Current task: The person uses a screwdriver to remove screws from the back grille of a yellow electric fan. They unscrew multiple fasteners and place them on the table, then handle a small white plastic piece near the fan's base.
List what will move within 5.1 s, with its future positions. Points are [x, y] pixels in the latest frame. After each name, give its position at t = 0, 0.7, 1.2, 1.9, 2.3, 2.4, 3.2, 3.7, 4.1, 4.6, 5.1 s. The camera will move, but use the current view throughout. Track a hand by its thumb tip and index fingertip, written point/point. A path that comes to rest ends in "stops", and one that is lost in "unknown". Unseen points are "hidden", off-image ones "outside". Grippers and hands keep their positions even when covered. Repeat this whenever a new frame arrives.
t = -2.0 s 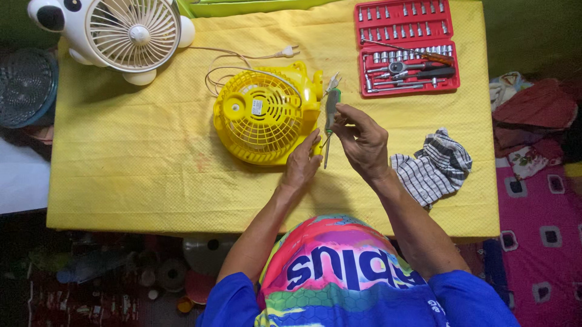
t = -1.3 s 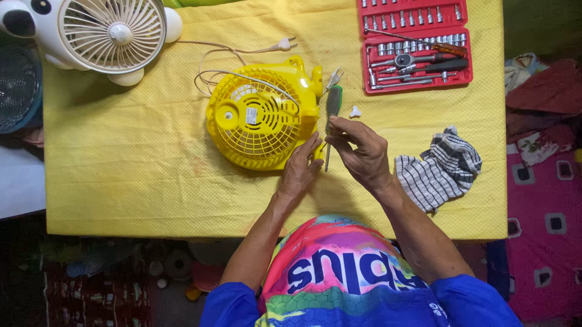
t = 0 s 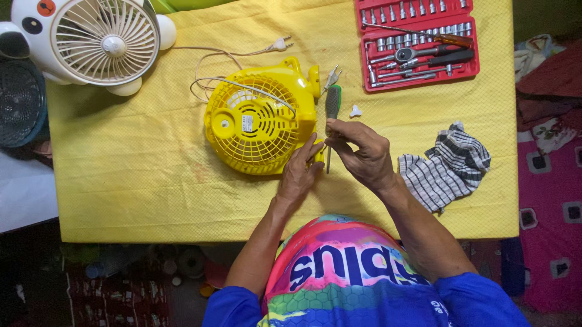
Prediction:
small amber-handled screwdriver: [329, 141] [331, 141] [331, 150] [332, 153] [329, 151] [327, 152] [326, 152] [329, 152] [329, 152] stops
left hand: [322, 165]/[314, 133] [322, 165]/[312, 131] [322, 166]/[311, 133] [322, 167]/[314, 138] [319, 164]/[315, 136] [319, 157]/[319, 137] [322, 153]/[327, 144] [328, 153]/[329, 145] stops
right hand: [329, 142]/[330, 124] [328, 143]/[330, 125] [330, 153]/[326, 137] [327, 158]/[317, 138] [326, 158]/[317, 136] [320, 163]/[318, 140] [327, 157]/[314, 137] [326, 151]/[319, 133] [322, 158]/[321, 138] [323, 156]/[322, 136] [331, 152]/[322, 137]

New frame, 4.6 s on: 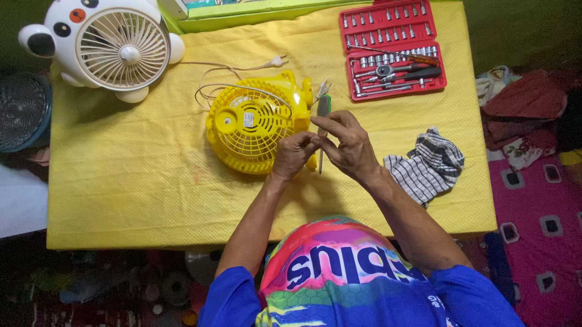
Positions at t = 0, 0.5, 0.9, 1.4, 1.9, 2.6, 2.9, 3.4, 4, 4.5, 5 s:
small amber-handled screwdriver: [323, 136] [324, 136] [325, 135] [323, 134] [324, 137] [325, 131] [326, 135] [328, 136] [353, 121] [363, 114] [328, 135]
left hand: [322, 142]/[319, 137] [322, 146]/[322, 136] [323, 143]/[320, 138] [322, 143]/[318, 137] [322, 146]/[321, 139] [326, 142]/[319, 139] [323, 146]/[323, 139] [327, 145]/[318, 143] [318, 161]/[313, 140] [273, 178]/[275, 164] [299, 167]/[296, 158]
right hand: [317, 138]/[316, 118] [323, 134]/[315, 119] [323, 133]/[318, 117] [321, 139]/[319, 119] [328, 136]/[315, 120] [321, 130]/[323, 113] [325, 136]/[318, 120] [325, 141]/[321, 117] [351, 119]/[359, 96] [355, 118]/[362, 95] [332, 133]/[336, 109]

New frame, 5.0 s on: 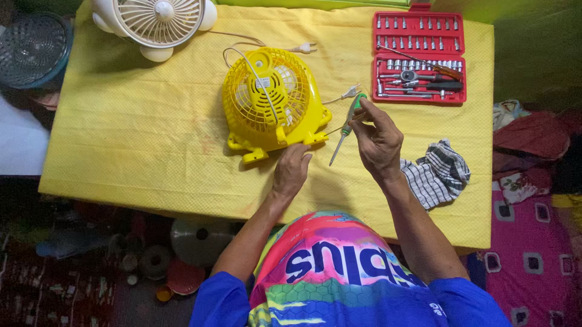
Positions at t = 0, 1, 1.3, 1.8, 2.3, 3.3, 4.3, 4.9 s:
small amber-handled screwdriver: [348, 124] [330, 131] [327, 133] [326, 134] [325, 135] [324, 132] [327, 130] [330, 131]
left hand: [309, 156]/[307, 147] [308, 152]/[312, 132] [309, 151]/[310, 129] [310, 153]/[311, 131] [312, 150]/[316, 136] [323, 137]/[321, 137] stops
right hand: [352, 123]/[361, 100] [329, 136]/[330, 116] [327, 139]/[327, 119] [324, 139]/[322, 117] [324, 140]/[320, 121] [322, 140]/[317, 119] [326, 136]/[326, 118] [329, 137]/[326, 119]

